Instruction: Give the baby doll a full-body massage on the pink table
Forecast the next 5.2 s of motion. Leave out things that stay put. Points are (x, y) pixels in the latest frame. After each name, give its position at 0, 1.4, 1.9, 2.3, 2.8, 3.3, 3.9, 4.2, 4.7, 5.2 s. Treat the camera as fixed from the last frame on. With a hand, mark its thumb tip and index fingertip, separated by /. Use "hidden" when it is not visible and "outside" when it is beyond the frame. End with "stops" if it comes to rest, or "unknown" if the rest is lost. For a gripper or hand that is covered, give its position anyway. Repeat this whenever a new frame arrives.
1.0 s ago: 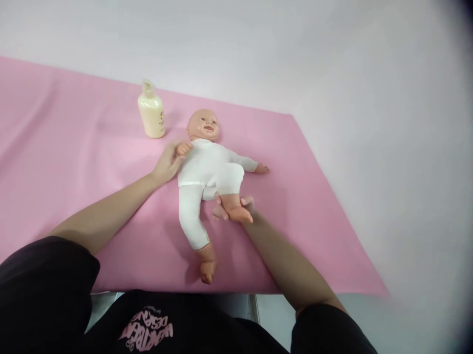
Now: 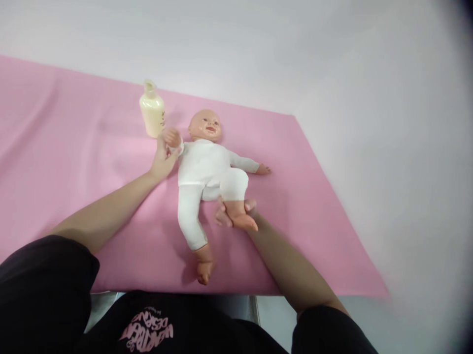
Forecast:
left hand: (185, 155)/(187, 140) (157, 135)/(153, 121) (195, 173)/(204, 161) (174, 144)/(171, 127) (151, 134)/(146, 125) (193, 171)/(198, 156) (178, 147)/(172, 131) (143, 130)/(141, 126) (135, 138)/(128, 129) (158, 149)/(153, 139)
right hand: (245, 198)/(221, 201) (247, 236)/(220, 235) (236, 180)/(218, 183) (242, 208)/(211, 207) (234, 250)/(210, 244) (235, 183)/(217, 188) (235, 205)/(212, 204) (239, 229)/(213, 229) (224, 203)/(219, 203) (239, 175)/(230, 178)

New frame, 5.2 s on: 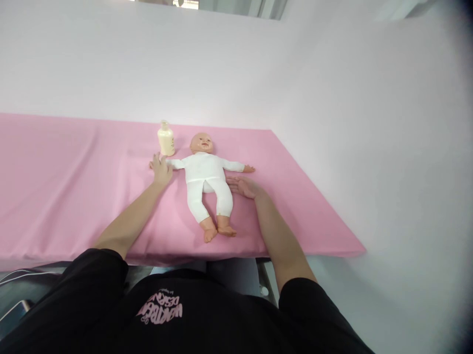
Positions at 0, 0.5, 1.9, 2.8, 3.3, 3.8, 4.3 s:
left hand: (172, 164)/(168, 157) (187, 191)/(188, 178) (189, 215)/(210, 219) (173, 183)/(182, 201) (189, 178)/(194, 191) (171, 220)/(185, 227) (168, 204)/(182, 207)
right hand: (233, 175)/(227, 179) (240, 168)/(228, 171) (247, 160)/(242, 160) (225, 166)/(230, 157) (214, 175)/(210, 172) (238, 161)/(243, 157) (238, 161)/(243, 158)

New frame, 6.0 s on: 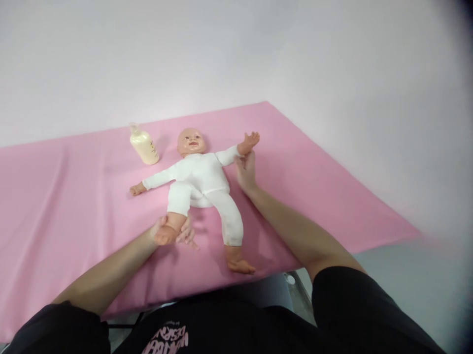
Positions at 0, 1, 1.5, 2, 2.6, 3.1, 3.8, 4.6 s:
left hand: (163, 214)/(178, 227) (168, 220)/(183, 227) (186, 259)/(202, 260) (167, 207)/(184, 222) (185, 199)/(195, 213) (176, 240)/(197, 249) unknown
right hand: (235, 157)/(239, 148) (232, 158)/(237, 147) (246, 151)/(246, 149) (220, 172)/(222, 158) (211, 185)/(207, 180) (233, 159)/(238, 149) (247, 152)/(249, 150) (213, 180)/(205, 173)

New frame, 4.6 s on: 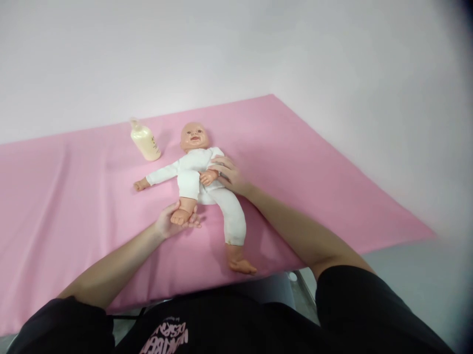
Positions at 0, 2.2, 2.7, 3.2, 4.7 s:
left hand: (180, 201)/(193, 211) (194, 249)/(205, 242) (202, 267)/(212, 256) (163, 214)/(182, 225) (165, 212)/(178, 222)
right hand: (215, 176)/(207, 170) (215, 176)/(208, 169) (249, 146)/(251, 144) (242, 149)/(247, 141) (245, 148)/(255, 132)

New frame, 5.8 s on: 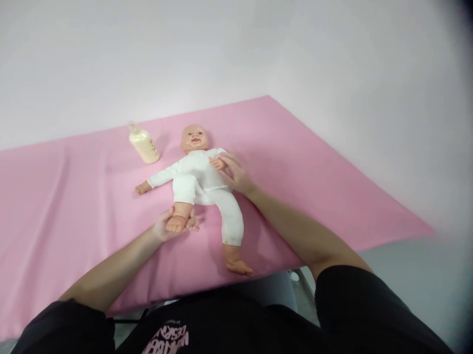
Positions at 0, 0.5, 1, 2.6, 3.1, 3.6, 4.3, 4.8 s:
left hand: (173, 206)/(188, 218) (180, 267)/(199, 259) (167, 202)/(178, 218) (183, 269)/(201, 260) (168, 191)/(179, 208) (180, 195)/(192, 206) (179, 260)/(197, 258) (191, 279)/(201, 272)
right hand: (219, 171)/(216, 159) (253, 146)/(257, 138) (242, 151)/(251, 134) (254, 146)/(253, 139) (220, 171)/(219, 156) (210, 182)/(199, 179) (248, 145)/(254, 133) (244, 150)/(251, 140)

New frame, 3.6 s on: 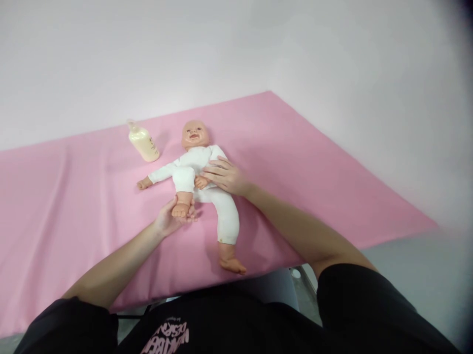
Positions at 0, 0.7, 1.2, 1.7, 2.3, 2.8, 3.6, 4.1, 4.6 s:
left hand: (180, 193)/(192, 204) (179, 257)/(197, 255) (191, 277)/(201, 269) unknown
right hand: (210, 180)/(199, 177) (248, 142)/(255, 130) (245, 147)/(252, 137) (230, 157)/(239, 132) (215, 173)/(203, 169) (244, 145)/(256, 127) (226, 162)/(230, 140) (215, 175)/(205, 172) (225, 162)/(225, 144)

